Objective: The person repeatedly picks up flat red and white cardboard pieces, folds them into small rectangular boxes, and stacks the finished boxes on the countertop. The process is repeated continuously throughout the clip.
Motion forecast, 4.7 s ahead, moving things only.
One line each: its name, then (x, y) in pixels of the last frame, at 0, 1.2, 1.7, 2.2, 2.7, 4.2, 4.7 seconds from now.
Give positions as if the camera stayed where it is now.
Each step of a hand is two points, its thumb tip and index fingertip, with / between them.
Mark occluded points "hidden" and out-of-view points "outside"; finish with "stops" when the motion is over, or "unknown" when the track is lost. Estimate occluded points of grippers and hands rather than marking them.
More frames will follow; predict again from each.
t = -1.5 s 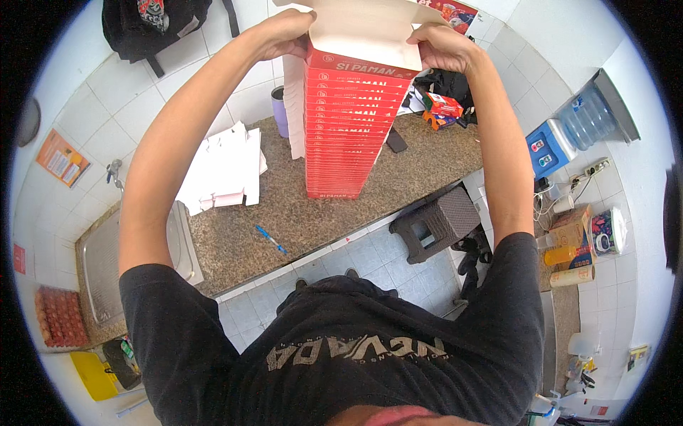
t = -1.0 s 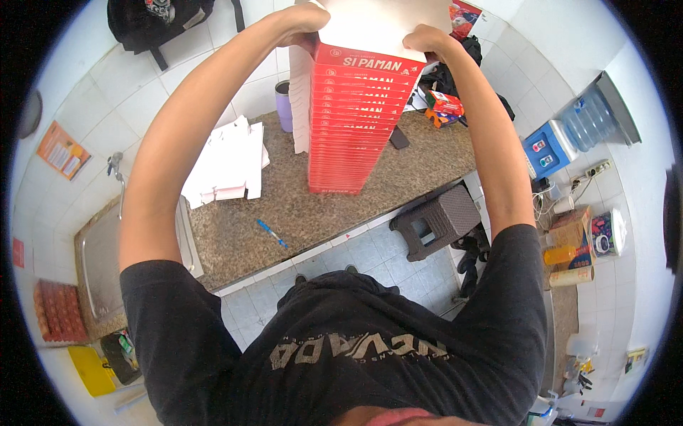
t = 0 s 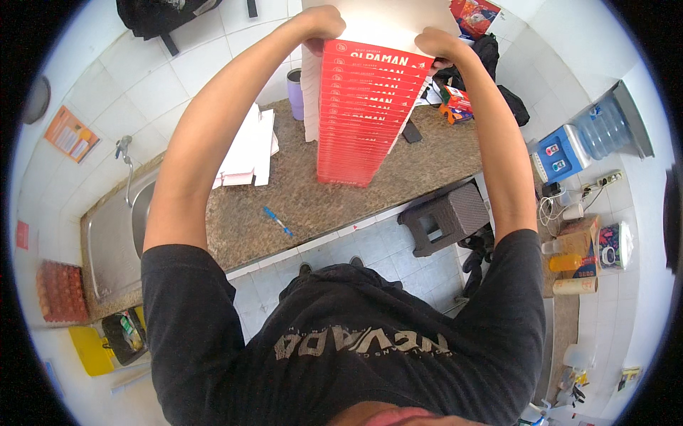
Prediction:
red and white cardboard box: (245, 147) (229, 151) (227, 151) (217, 273) (323, 321) (324, 288) (338, 277)
left hand: (334, 31)/(320, 38) (271, 301)/(283, 303) (253, 287)/(264, 285) (266, 288)/(240, 261) (316, 321)/(321, 321) (311, 292)/(303, 285) (331, 278)/(326, 273)
right hand: (416, 50)/(421, 63) (252, 177)/(252, 162) (248, 110)/(250, 109) (289, 286)/(281, 284) (329, 299)/(326, 296) (338, 273)/(332, 271) (348, 267)/(342, 267)

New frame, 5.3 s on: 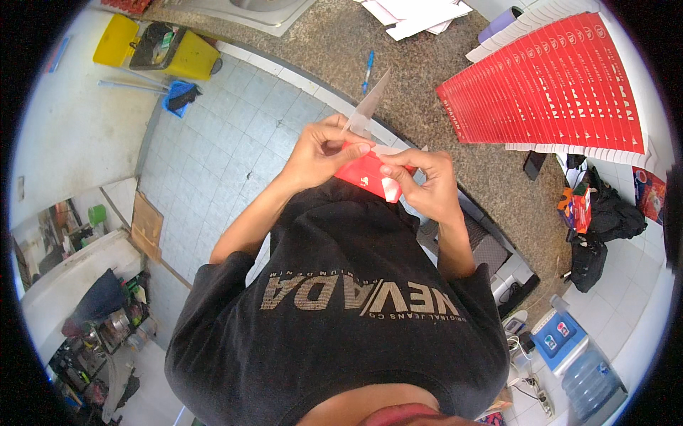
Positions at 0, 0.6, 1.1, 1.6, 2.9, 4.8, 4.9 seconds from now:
red and white cardboard box: (369, 165) (357, 94) (327, 95) (333, 124) (351, 137) (374, 145) (372, 139)
left hand: (365, 150)/(373, 144) (345, 162)/(312, 124) (259, 137)/(290, 125) (269, 131)/(233, 99) (337, 156)/(341, 125) (329, 154)/(319, 117) (317, 149)/(306, 110)
right hand: (386, 167)/(382, 160) (323, 165)/(325, 159) (409, 120)/(402, 112) (383, 115)/(374, 124) (357, 162)/(348, 142) (373, 175)/(387, 168) (380, 170)/(392, 164)

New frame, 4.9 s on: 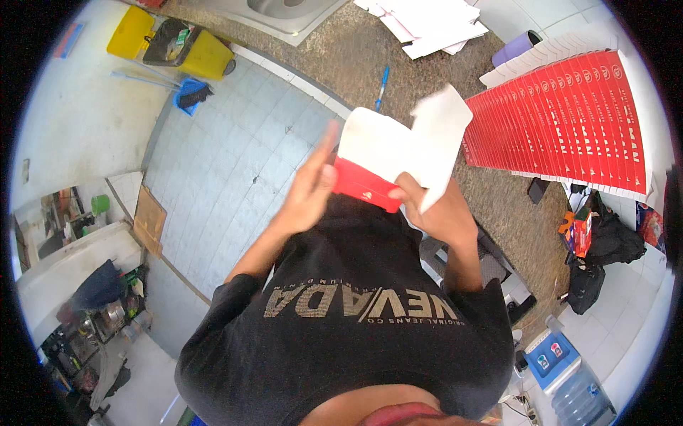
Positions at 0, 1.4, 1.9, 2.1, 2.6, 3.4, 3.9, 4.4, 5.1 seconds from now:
red and white cardboard box: (384, 158) hidden hidden hidden (647, 131) (643, 126) (642, 132) (641, 129) hidden

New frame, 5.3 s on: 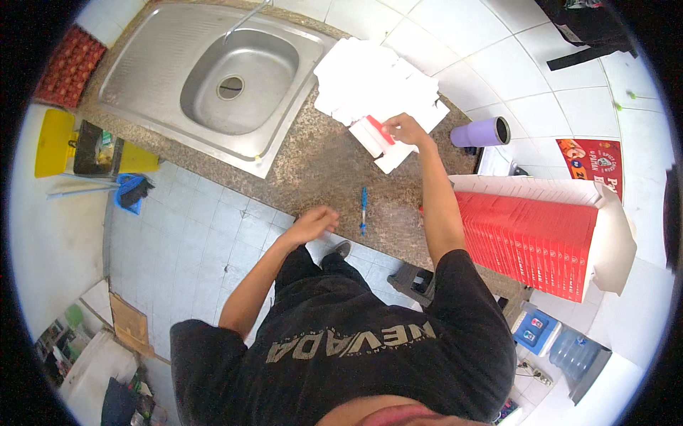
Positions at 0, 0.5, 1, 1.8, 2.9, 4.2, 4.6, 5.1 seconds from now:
red and white cardboard box: (380, 98) (390, 103) (336, 308) (349, 341) (361, 334) (385, 338) (389, 332) (388, 317)
left hand: (336, 215)/(338, 216) (388, 166)/(391, 145) (324, 307)/(323, 297) (349, 341)/(352, 332) (350, 323)/(346, 316) (372, 325)/(370, 320) (345, 327)/(337, 305) (370, 343)/(341, 308)
right hand: (383, 131)/(385, 128) (431, 115)/(430, 114) (379, 321)/(371, 295) (371, 333)/(368, 333) (377, 331)/(374, 326) (384, 334)/(383, 332) (386, 332)/(383, 333) (380, 332)/(376, 330)

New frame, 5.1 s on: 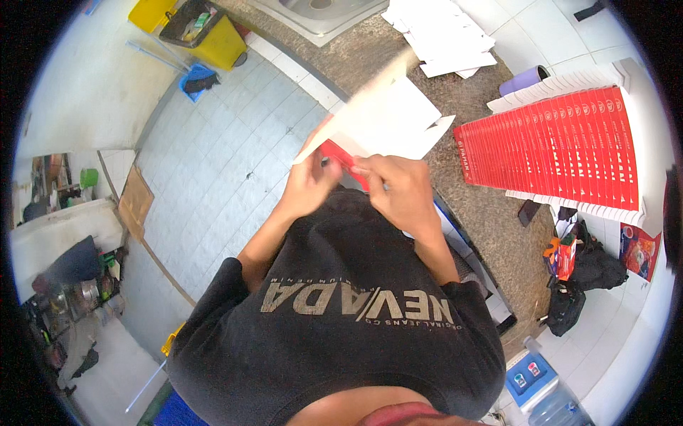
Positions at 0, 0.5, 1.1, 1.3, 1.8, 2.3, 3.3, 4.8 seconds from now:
red and white cardboard box: (379, 126) (332, 113) (356, 109) (343, 127) (338, 197) (347, 172) (351, 176) (380, 141)
left hand: (345, 175)/(332, 131) (281, 153)/(301, 132) (287, 123)/(343, 127) (274, 127)/(287, 109) (337, 197)/(337, 199) (331, 180)/(341, 175) (344, 215)/(337, 206) (408, 211)/(412, 176)
right hand: (364, 171)/(360, 164) (365, 190)/(364, 167) (419, 121)/(398, 124) (400, 126)/(386, 138) (374, 196)/(373, 206) (361, 186)/(360, 180) (361, 195)/(374, 193) (371, 209)/(416, 161)

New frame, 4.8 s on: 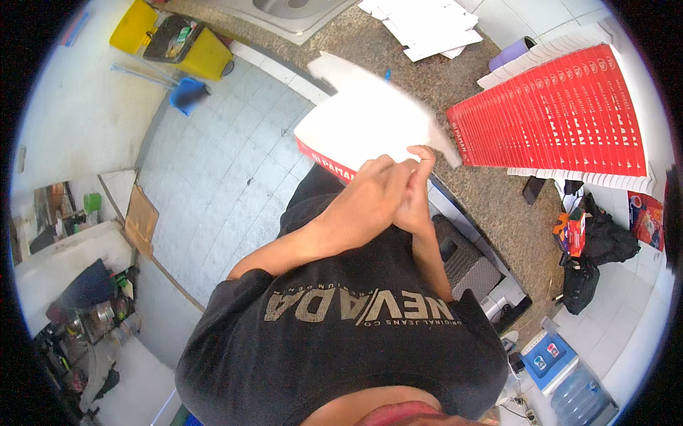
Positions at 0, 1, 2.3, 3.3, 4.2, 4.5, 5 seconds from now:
red and white cardboard box: (368, 130) hidden (643, 130) (642, 141) (633, 134) (633, 131) hidden

